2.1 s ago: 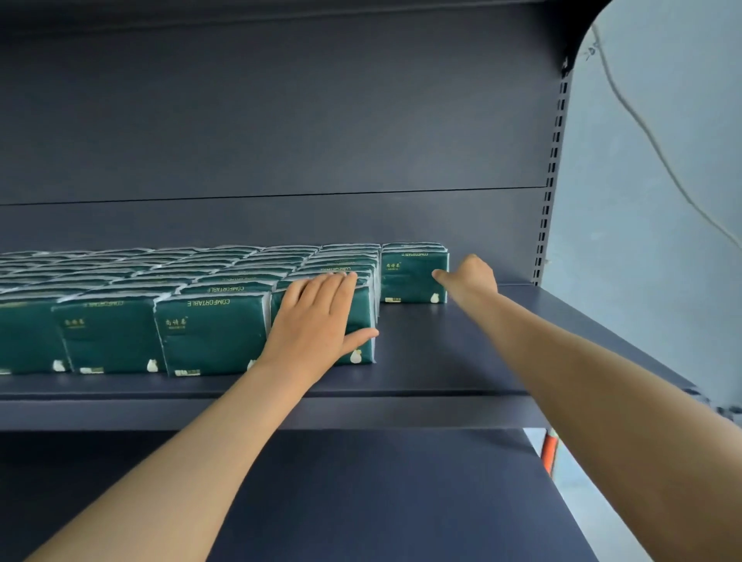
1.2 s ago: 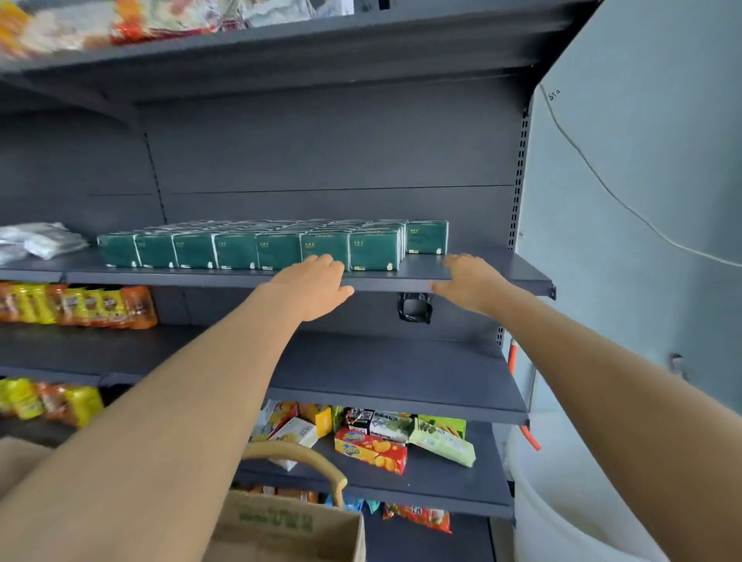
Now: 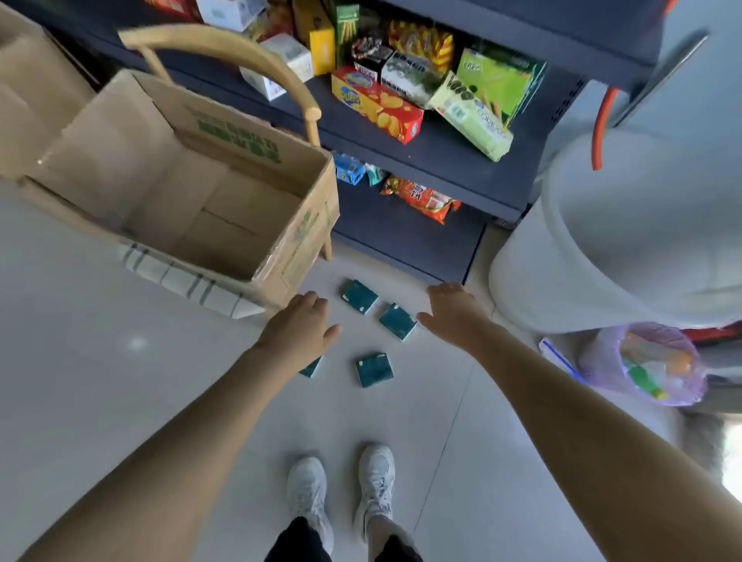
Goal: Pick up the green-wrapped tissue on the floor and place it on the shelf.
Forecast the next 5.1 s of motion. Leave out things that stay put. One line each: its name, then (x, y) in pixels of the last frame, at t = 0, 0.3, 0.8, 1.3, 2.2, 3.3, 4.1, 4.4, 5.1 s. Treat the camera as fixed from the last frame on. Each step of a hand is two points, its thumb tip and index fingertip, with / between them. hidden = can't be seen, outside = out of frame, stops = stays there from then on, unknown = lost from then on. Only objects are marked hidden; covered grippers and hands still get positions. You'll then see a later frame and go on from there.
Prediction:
green tissue pack: (310, 366) (310, 366) (310, 366) (304, 358) (321, 364) (327, 366) (373, 342) (458, 218) hidden
green tissue pack: (374, 370) (374, 370) (374, 370) (374, 372) (382, 365) (370, 365) (459, 362) (652, 261) hidden
left hand: (340, 317)/(324, 299) (319, 357)/(308, 345) (309, 365)/(299, 354) (303, 361)/(287, 346) (323, 365)/(322, 392) (327, 366)/(316, 361) (367, 339)/(367, 333) (454, 195)/(440, 191) unknown
right hand: (419, 308)/(430, 295) (390, 351)/(400, 341) (381, 368)/(391, 365) (374, 369)/(390, 367) (383, 359)/(398, 362) (372, 366)/(385, 356) (466, 357)/(466, 362) (666, 250)/(658, 262) unknown

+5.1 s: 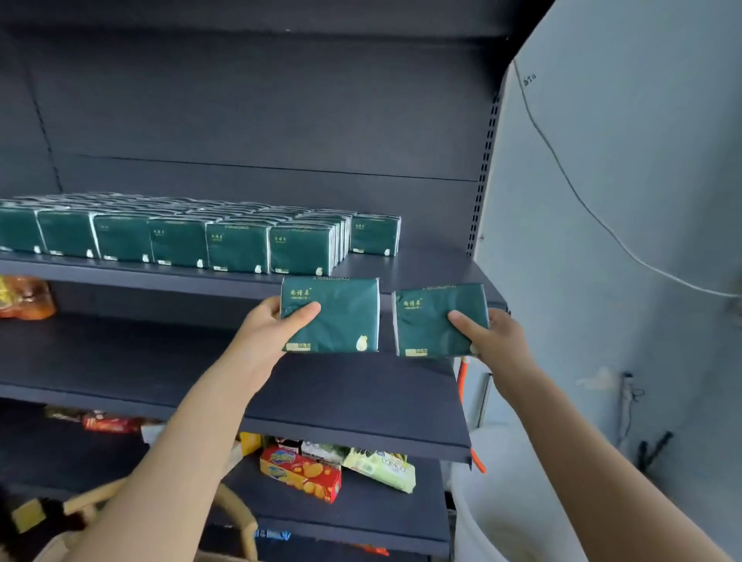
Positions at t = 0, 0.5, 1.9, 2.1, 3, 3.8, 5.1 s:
green tissue pack: (330, 315) (314, 238) (339, 233) (346, 236) (372, 242) stops
green tissue pack: (441, 321) (392, 239) (363, 211) hidden hidden hidden hidden
left hand: (317, 305)/(315, 300) (301, 225)/(294, 218) (328, 223)/(323, 221) (332, 226)/(328, 223) (325, 262)/(312, 240) (298, 254)/(288, 234) outside
right hand: (450, 313)/(455, 320) (396, 229)/(406, 238) (359, 226)/(355, 229) (356, 231)/(360, 228) (379, 240)/(389, 241) (370, 256)/(390, 237) outside

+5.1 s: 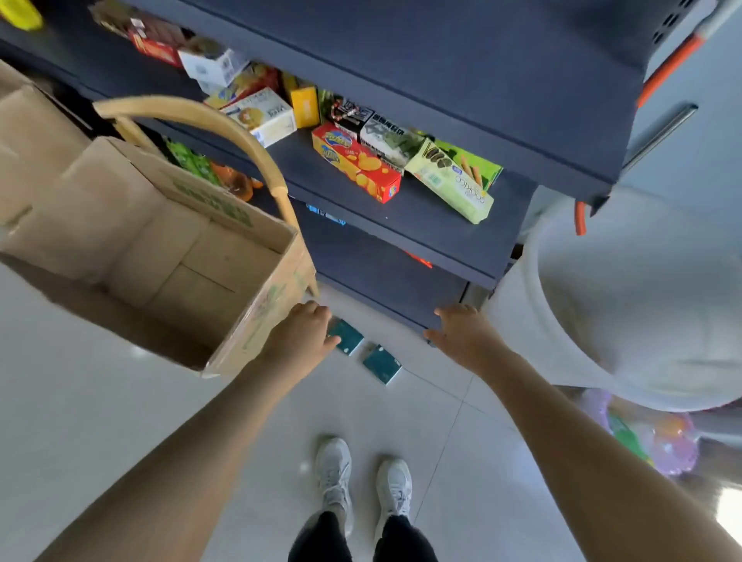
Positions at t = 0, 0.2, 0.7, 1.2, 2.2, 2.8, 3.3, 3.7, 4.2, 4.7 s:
green tissue pack: (344, 336) (344, 336) (344, 336) (348, 338) (338, 371) (342, 370) (380, 316) (459, 49) hidden hidden
green tissue pack: (381, 364) (381, 364) (381, 364) (379, 362) (380, 368) (397, 375) (499, 328) outside hidden outside
left hand: (339, 328)/(326, 309) (337, 342)/(325, 329) (339, 361)/(329, 354) (348, 339)/(329, 325) (340, 374)/(335, 371) (346, 372)/(340, 368) (377, 310)/(365, 300) outside unknown
right hand: (427, 326)/(439, 308) (411, 347)/(424, 335) (393, 373)/(402, 365) (386, 364)/(395, 354) (376, 369)/(376, 352) (397, 371)/(412, 367) (496, 313)/(515, 319) outside unknown

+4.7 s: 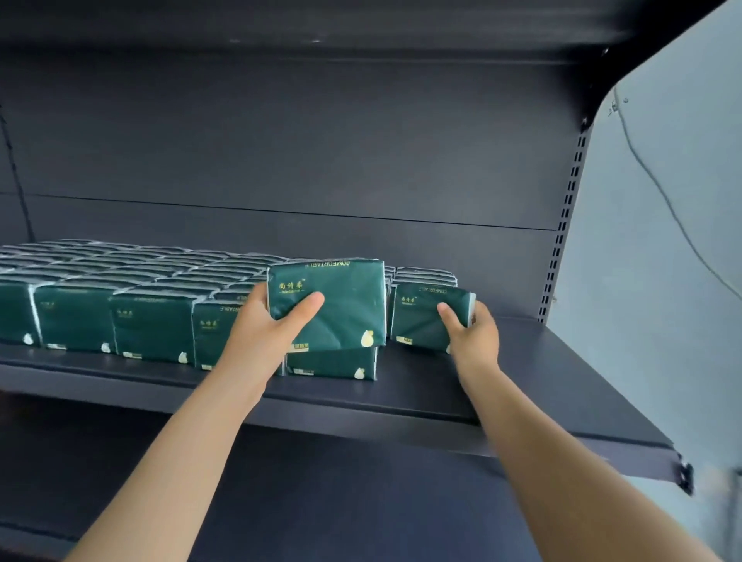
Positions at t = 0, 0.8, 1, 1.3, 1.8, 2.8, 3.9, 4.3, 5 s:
green tissue pack: (327, 305) (380, 329) (410, 338) (436, 342) (422, 330) (421, 334) (421, 334) (421, 334) hidden
green tissue pack: (431, 317) (444, 328) hidden hidden hidden hidden hidden hidden hidden
left hand: (317, 292)/(306, 284) (373, 314)/(362, 303) (403, 324)/(385, 312) (395, 325)/(379, 308) (377, 337)/(368, 285) (225, 418)/(218, 360) unknown
right hand: (441, 303)/(448, 311) (471, 310)/(457, 312) (435, 335)/(441, 325) (454, 338)/(464, 324) (437, 323)/(451, 324) (456, 423)/(487, 377) unknown

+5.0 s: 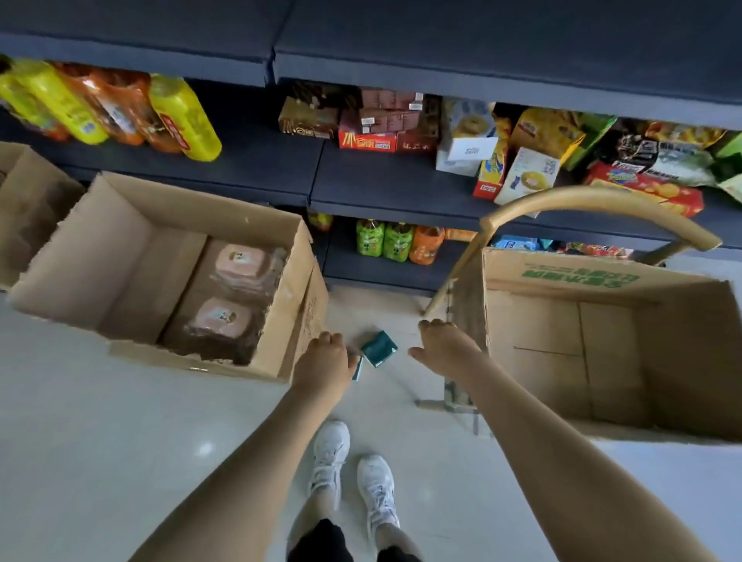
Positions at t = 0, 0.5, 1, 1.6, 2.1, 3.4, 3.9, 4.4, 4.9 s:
green tissue pack: (355, 366) (355, 366) (355, 366) (343, 366) (343, 363) (351, 370) (340, 387) (352, 415) outside
green tissue pack: (378, 349) (378, 349) (378, 349) (378, 349) (378, 347) (391, 369) (383, 398) (446, 476) outside
left hand: (355, 346)/(337, 336) (345, 360)/(332, 353) (344, 365)/(334, 358) (348, 367)/(334, 365) (340, 361)/(336, 355) (356, 369)/(340, 368) (336, 383)/(329, 388) (347, 412)/(336, 415) outside
right hand: (411, 345)/(426, 329) (382, 358)/(394, 352) (389, 365)/(400, 362) (393, 356)/(402, 353) (379, 351)/(392, 337) (390, 371)/(395, 374) (389, 397)/(389, 405) (453, 469)/(459, 475) outside

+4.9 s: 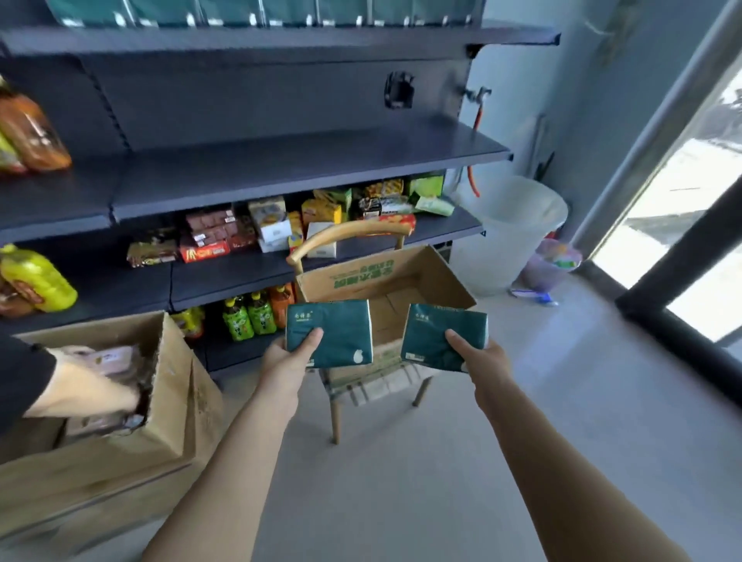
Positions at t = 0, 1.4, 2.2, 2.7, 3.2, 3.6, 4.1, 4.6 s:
green tissue pack: (329, 334) (493, 34) (445, 13) (454, 3) (479, 5) outside (465, 8) (466, 7)
green tissue pack: (444, 338) (567, 24) outside (463, 5) outside hidden hidden hidden
left hand: (321, 329)/(314, 333) (490, 26)/(485, 33) (442, 3)/(434, 9) outside outside/(464, 5) outside (442, 11)/outside (444, 8)/outside
right hand: (447, 329)/(457, 332) (565, 19)/(562, 27) outside outside/(472, 5) outside outside (468, 4)/outside (469, 4)/outside

